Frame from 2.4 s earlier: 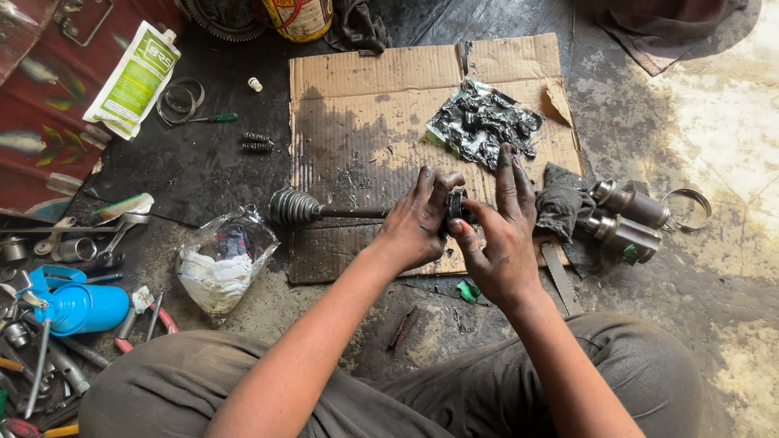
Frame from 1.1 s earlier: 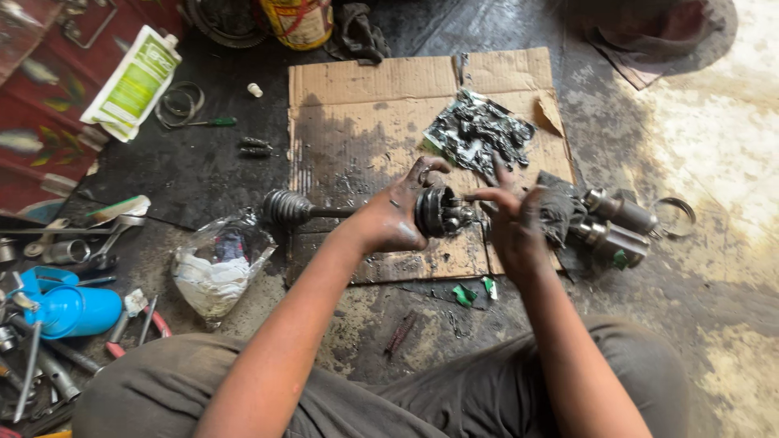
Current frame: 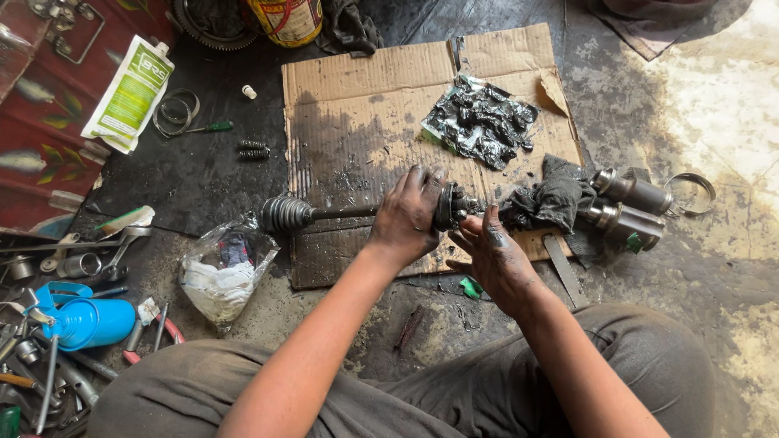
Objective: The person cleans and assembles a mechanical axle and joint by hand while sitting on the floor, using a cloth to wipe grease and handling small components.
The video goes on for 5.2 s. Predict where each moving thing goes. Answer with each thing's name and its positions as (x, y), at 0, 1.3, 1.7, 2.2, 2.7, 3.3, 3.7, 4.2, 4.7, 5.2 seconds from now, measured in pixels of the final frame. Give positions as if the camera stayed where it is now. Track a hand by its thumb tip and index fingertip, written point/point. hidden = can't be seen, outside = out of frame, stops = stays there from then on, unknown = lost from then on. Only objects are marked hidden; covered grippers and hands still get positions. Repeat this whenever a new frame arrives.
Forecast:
axle shaft with rubber boots: (359, 212) (346, 216) (313, 221) (319, 214) (321, 217) (327, 261) stops
clear plastic bag of white rags: (224, 275) (224, 275) (224, 275) (224, 275) (224, 275) (224, 275) (248, 280) (241, 271) (239, 283) (247, 276)
left hand: (438, 214)/(445, 171) (439, 219)/(440, 164) (427, 188)/(388, 126) (427, 195)/(401, 125) (398, 216)/(388, 153) (258, 224)/(259, 212) (244, 272)/(239, 260) (235, 262)/(228, 254) (228, 239)/(217, 223) (246, 263)/(237, 246)
right hand: (497, 211)/(458, 223) (516, 213)/(559, 189) (538, 223)/(531, 232) (496, 223)/(496, 206) (597, 187)/(606, 181) (542, 201)/(548, 193) (548, 210)/(551, 201) (559, 209)/(559, 205) (558, 209)/(558, 206) (557, 217)/(558, 212)

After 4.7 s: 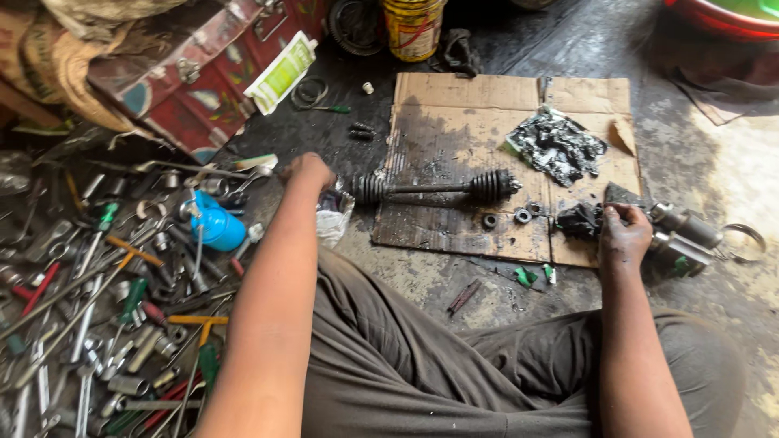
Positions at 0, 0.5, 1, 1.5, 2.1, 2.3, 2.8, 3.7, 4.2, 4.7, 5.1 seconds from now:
grey cloth with pink spots: hidden hidden (333, 184) (294, 162) (541, 207) (539, 184) (539, 169) (476, 220) (487, 188) (494, 227) (482, 259)
left hand: (326, 189)/(318, 177) (331, 215)/(325, 201) (316, 170)/(317, 157) (317, 140)/(303, 126) (512, 181)/(516, 168) (493, 169)/(494, 156) (494, 132)/(485, 128) (481, 103)/(506, 103) (469, 100)/(504, 94) (547, 128)/(553, 130) (649, 277)/(662, 273)
right hand: (607, 209)/(607, 208) (606, 213)/(607, 211) (608, 207)/(609, 204) (601, 205)/(604, 200) (564, 210)/(561, 197) (593, 195)/(587, 185) (595, 183)/(599, 170) (491, 285)/(461, 278) (506, 276)/(504, 261) (520, 227)/(501, 221) (475, 248)/(468, 250)

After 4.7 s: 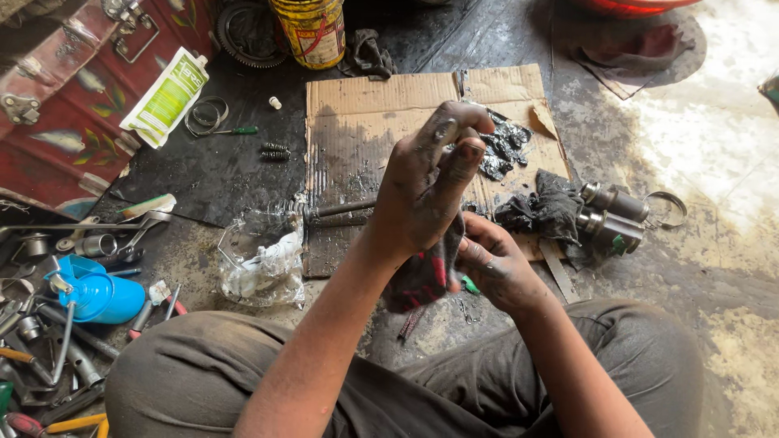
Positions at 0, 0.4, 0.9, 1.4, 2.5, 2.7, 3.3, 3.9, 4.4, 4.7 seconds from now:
grey cloth with pink spots: (428, 270) (426, 291) (548, 223) (533, 240) (541, 234) (552, 237) (695, 239) (617, 224) (590, 219) (557, 231)
left hand: (472, 143)/(482, 139) (616, 309)/(627, 298) (606, 372)/(587, 350) (490, 183)/(475, 186) (480, 188)/(462, 189) (469, 185)/(454, 180) (445, 230)/(440, 214) (434, 244)/(434, 234) (439, 241)/(434, 231) (458, 223)/(459, 223)
right hand: (464, 246)/(442, 241) (421, 269)/(414, 271) (499, 212)/(497, 189) (477, 227)/(462, 210) (545, 211)/(550, 194) (565, 222)/(567, 208) (606, 194)/(604, 184) (602, 192)/(598, 186) (588, 190)/(582, 186) (543, 197)/(537, 195)

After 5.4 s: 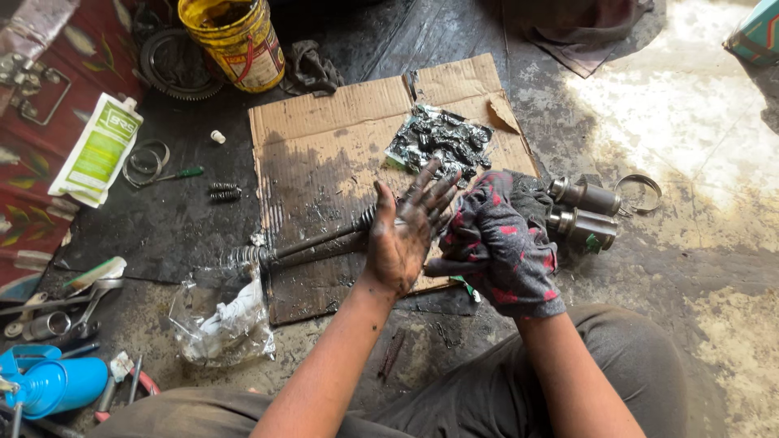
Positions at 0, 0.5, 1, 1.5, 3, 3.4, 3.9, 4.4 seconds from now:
grey cloth with pink spots: (502, 243) (515, 238) (530, 222) (493, 237) (459, 231) (465, 261) (495, 257) (448, 266)
left hand: (384, 184)/(435, 159) (507, 255)/(481, 198) (469, 245)/(509, 227) (507, 289)/(485, 207) (384, 189)/(395, 167) (434, 222)/(432, 161) (326, 182)/(386, 135) (400, 191)/(358, 154)
right hand: (474, 202)/(469, 215) (497, 207)/(479, 215) (534, 161)/(508, 165) (500, 176)/(472, 187) (436, 232)/(420, 219) (429, 237)/(419, 221) (443, 252)/(432, 224) (411, 251)/(399, 234)

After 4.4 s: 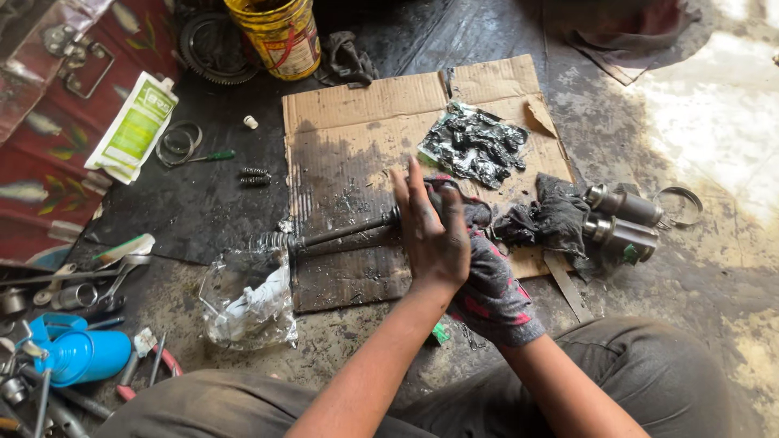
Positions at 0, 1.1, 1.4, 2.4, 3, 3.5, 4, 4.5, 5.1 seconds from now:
grey cloth with pink spots: (489, 274) (494, 261) (496, 269) (524, 273) (527, 270) (536, 258) (537, 266) (529, 262) (538, 267)
small metal roller ring: hidden (500, 257) (504, 257) hidden hidden hidden hidden hidden (511, 221)
left hand: (455, 194)/(409, 156) (456, 216)/(442, 234) (457, 222)/(476, 231) (476, 233)/(479, 226) (476, 239)/(467, 236) (481, 245)/(483, 218) (479, 231)/(481, 226) (465, 237)/(477, 213) (503, 227)/(501, 214)
right hand: (452, 256)/(440, 238) (485, 247)/(483, 213) (491, 238)/(485, 208) (494, 231)/(474, 218) (476, 259)/(475, 227) (486, 250)/(489, 214) (489, 240)/(483, 215) (489, 250)/(496, 218) (494, 247)/(491, 231)

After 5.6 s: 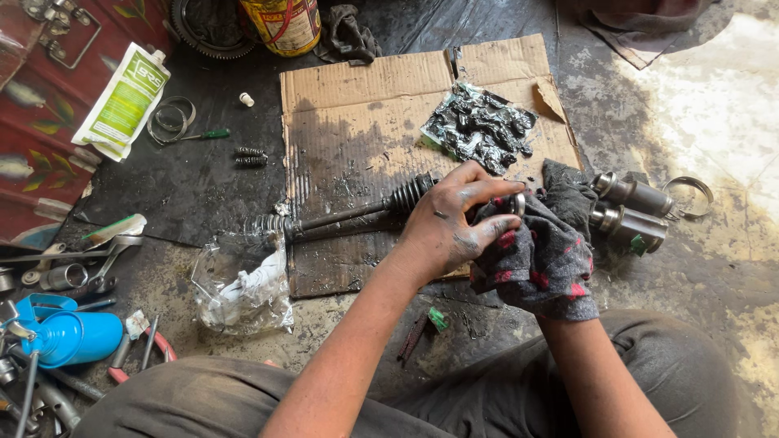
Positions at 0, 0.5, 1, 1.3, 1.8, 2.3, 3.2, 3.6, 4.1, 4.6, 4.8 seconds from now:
grey cloth with pink spots: (538, 258) (539, 258) (532, 250) (595, 215) (615, 210) (618, 213) (539, 245) (616, 203) (590, 209) (586, 212) (582, 217)
small metal roller ring: (519, 204) (499, 205) (484, 205) hidden hidden hidden hidden hidden hidden hidden hidden
left hand: (516, 225)/(523, 186) (497, 230)/(499, 201) (488, 210)/(485, 200) (414, 197)/(418, 189) (426, 228)/(428, 229) (435, 244)/(440, 237) (506, 235)/(488, 215) (468, 216)/(483, 198) (463, 209)/(471, 202) (478, 210)/(482, 209) (475, 215)/(473, 213)
right hand: (479, 256)/(489, 213) (491, 264)/(495, 219) (496, 221)/(501, 202) (571, 184)/(588, 163) (601, 174)/(611, 157) (606, 178)/(616, 155) (508, 210)/(507, 203) (623, 148)/(593, 149) (634, 161)/(610, 154) (572, 165)/(576, 171) (616, 169)/(598, 175)

